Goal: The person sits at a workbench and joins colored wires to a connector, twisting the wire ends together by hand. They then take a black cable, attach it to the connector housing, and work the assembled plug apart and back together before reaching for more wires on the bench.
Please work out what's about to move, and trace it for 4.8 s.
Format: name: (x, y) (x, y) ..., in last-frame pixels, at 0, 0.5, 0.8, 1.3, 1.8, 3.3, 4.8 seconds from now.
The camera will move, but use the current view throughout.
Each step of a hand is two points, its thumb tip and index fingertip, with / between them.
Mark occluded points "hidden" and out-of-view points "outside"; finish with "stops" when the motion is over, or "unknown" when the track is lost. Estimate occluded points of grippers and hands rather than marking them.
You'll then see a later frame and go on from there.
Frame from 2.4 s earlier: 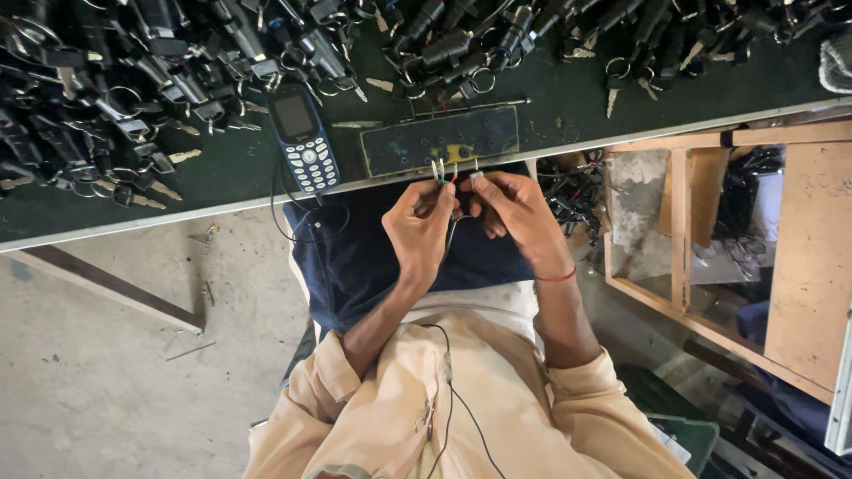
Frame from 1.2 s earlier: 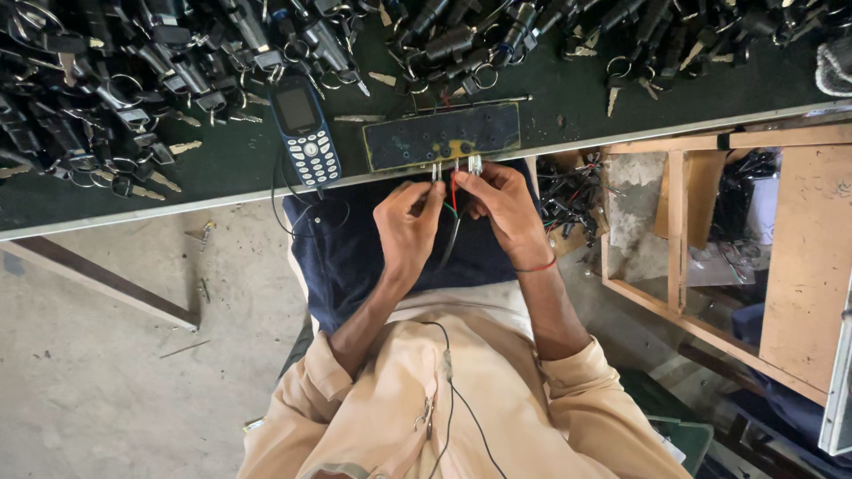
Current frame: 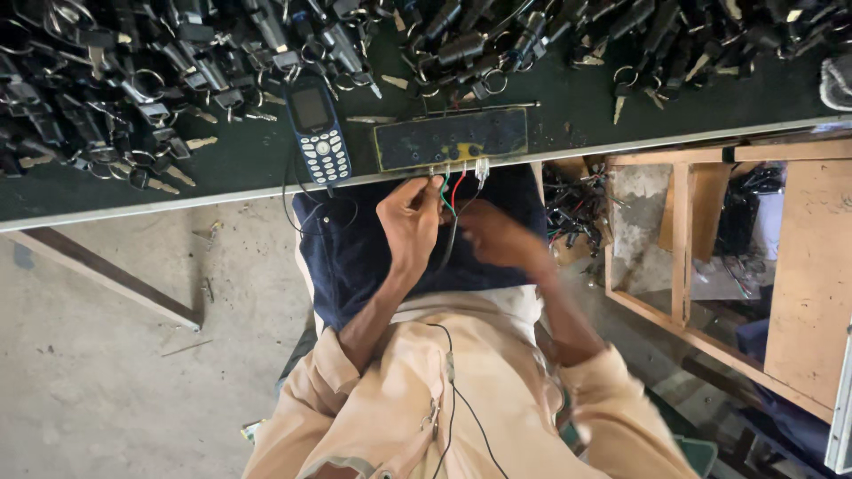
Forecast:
black ignition switch with cable and colored wires: (451, 237) (468, 265) (478, 258) (474, 263) (465, 243) hidden hidden
bunch of black cabled ignition switches with keys: (473, 47) (473, 47) (473, 47) (473, 47) (473, 47) (473, 47) (496, 14)
left hand: (437, 180)/(437, 191) (433, 217)/(437, 211) (498, 282)/(513, 237) (499, 295)/(492, 264) (477, 266)/(470, 228) outside (466, 265)/(476, 255)
right hand: (461, 228)/(446, 217) (520, 254)/(516, 245) (537, 245)/(529, 253) (539, 283)/(528, 260) (554, 227)/(568, 189) (740, 189)/(736, 161) outside

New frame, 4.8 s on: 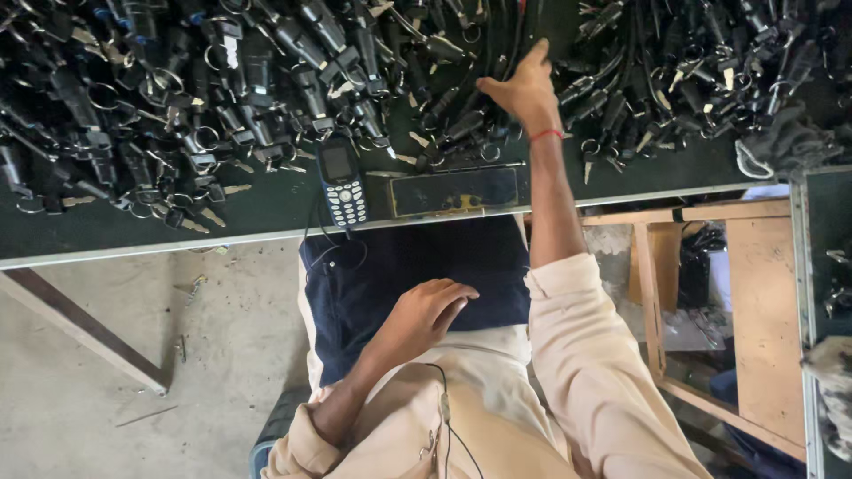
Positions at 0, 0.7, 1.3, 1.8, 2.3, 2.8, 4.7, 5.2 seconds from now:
bunch of black cabled ignition switches with keys: (486, 96) (479, 100) (539, 88) hidden hidden hidden hidden hidden
black ignition switch with cable and colored wires: hidden hidden hidden hidden hidden hidden (438, 203) (486, 257)
left hand: (464, 304)/(472, 295) (458, 305)/(466, 295) (452, 304)/(461, 296) (441, 296)/(448, 283) (244, 232)/(234, 206) (186, 107)/(121, 50) (461, 224)/(468, 195) (481, 260)/(494, 276)
right hand: (477, 84)/(556, 37) (470, 72)/(510, 56) (556, 24)/(556, 36) unknown

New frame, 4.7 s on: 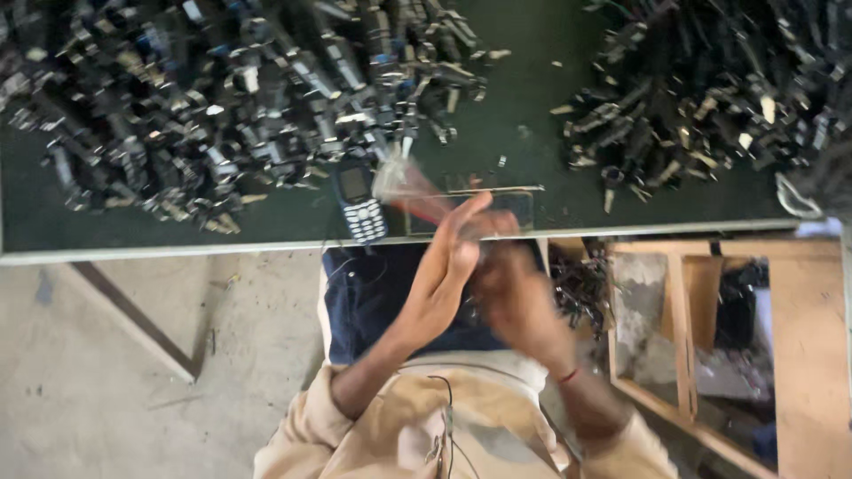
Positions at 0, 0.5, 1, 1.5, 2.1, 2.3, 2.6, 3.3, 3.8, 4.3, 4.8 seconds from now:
black ignition switch with cable and colored wires: (453, 224) (496, 280) (480, 279) (489, 290) (486, 288) (481, 288) (476, 289) (474, 290) (473, 293) (455, 285) (475, 293)
left hand: (469, 247)/(479, 218) (491, 283)/(505, 300) (471, 286)/(486, 276) (474, 293)/(483, 289) (474, 293)/(484, 291) (474, 296)/(478, 291) (470, 296)/(475, 290) (465, 292)/(465, 281) (472, 298)/(474, 290) (456, 282)/(452, 278) (470, 297)/(471, 281)
right hand: (508, 260)/(491, 257) (511, 262)/(494, 257) (502, 276)/(529, 245) (524, 270)/(519, 255) (522, 250)/(507, 244) (496, 276)/(498, 264) (488, 279)/(485, 277) (490, 282)/(479, 265) (487, 277)/(485, 259) (502, 270)/(494, 267) (481, 291)/(479, 281)

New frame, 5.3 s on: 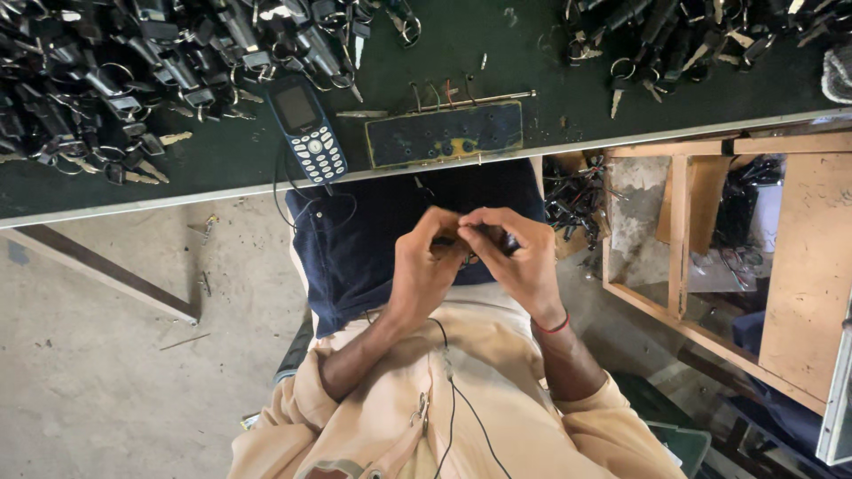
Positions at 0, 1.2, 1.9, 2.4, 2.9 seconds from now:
black ignition switch with cable and colored wires: (463, 237) (455, 219) stops
left hand: (471, 239)/(467, 225) (458, 178)/(456, 186) (457, 179)/(456, 182) (439, 185)/(438, 193) (444, 180)/(445, 189)
right hand: (469, 235)/(471, 218) (500, 192)/(486, 201) (478, 173)/(472, 193) (462, 179)/(455, 186) (462, 177)/(455, 183)

